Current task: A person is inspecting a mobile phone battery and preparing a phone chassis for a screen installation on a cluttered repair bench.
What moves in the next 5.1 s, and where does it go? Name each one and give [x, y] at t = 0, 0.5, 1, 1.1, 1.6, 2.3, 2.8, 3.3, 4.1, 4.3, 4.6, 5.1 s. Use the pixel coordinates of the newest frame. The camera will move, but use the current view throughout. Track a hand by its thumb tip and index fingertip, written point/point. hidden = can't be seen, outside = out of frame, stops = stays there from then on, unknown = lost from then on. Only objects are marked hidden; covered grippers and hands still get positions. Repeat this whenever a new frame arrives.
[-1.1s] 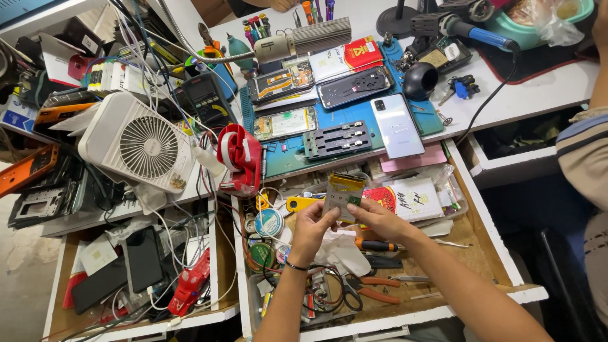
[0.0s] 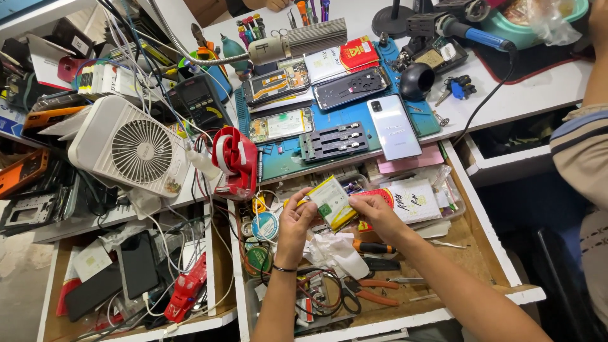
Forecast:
silver phone battery with yellow edges: [333, 201] [335, 200] [334, 204] [334, 205] [331, 217] [307, 212] [305, 211] [306, 212] [304, 212] [306, 213] stops
left hand: [315, 204]/[310, 189] [349, 232]/[319, 183] [346, 231]/[322, 183] [345, 231]/[324, 183] [347, 238]/[329, 187] [329, 222]/[299, 180] [328, 223]/[297, 179] [328, 223]/[297, 180] [327, 222]/[296, 180] [329, 223]/[299, 179] stops
right hand: [348, 199]/[335, 206] [343, 197]/[331, 201] [341, 201]/[330, 207] [340, 203]/[329, 210] [332, 218]/[325, 222] [342, 162]/[322, 128] [344, 153]/[320, 123] [349, 150]/[324, 120] [354, 146]/[326, 113] [340, 151]/[340, 145] [334, 171]/[327, 155] [335, 170]/[329, 155]

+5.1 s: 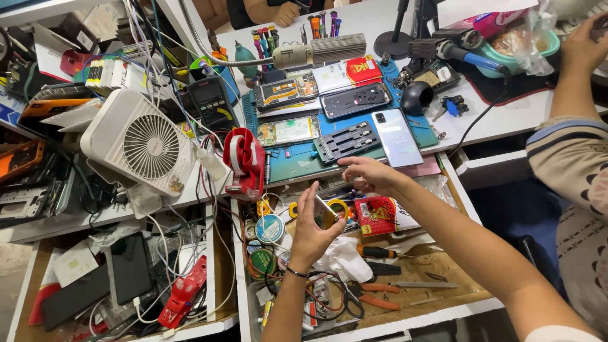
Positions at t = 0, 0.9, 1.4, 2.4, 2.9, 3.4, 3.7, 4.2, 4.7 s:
silver phone battery with yellow edges: [325, 213] [327, 214] [326, 215] [326, 213] [348, 227] [342, 224] [342, 224] [341, 222] [347, 225]
left hand: [347, 223]/[316, 182] [349, 225]/[319, 184] [348, 224]/[317, 182] [349, 224]/[318, 181] [371, 249]/[353, 200] [366, 244]/[345, 196] [366, 244]/[345, 196] [363, 242]/[341, 196] [368, 246]/[348, 200]
right hand: [346, 175]/[338, 162] [334, 167]/[334, 167] [339, 166]/[338, 166] [339, 172]/[339, 175] [293, 173]/[296, 173] [285, 176]/[289, 174] [288, 175]/[288, 164] [309, 139]/[318, 146] [379, 150]/[399, 113]

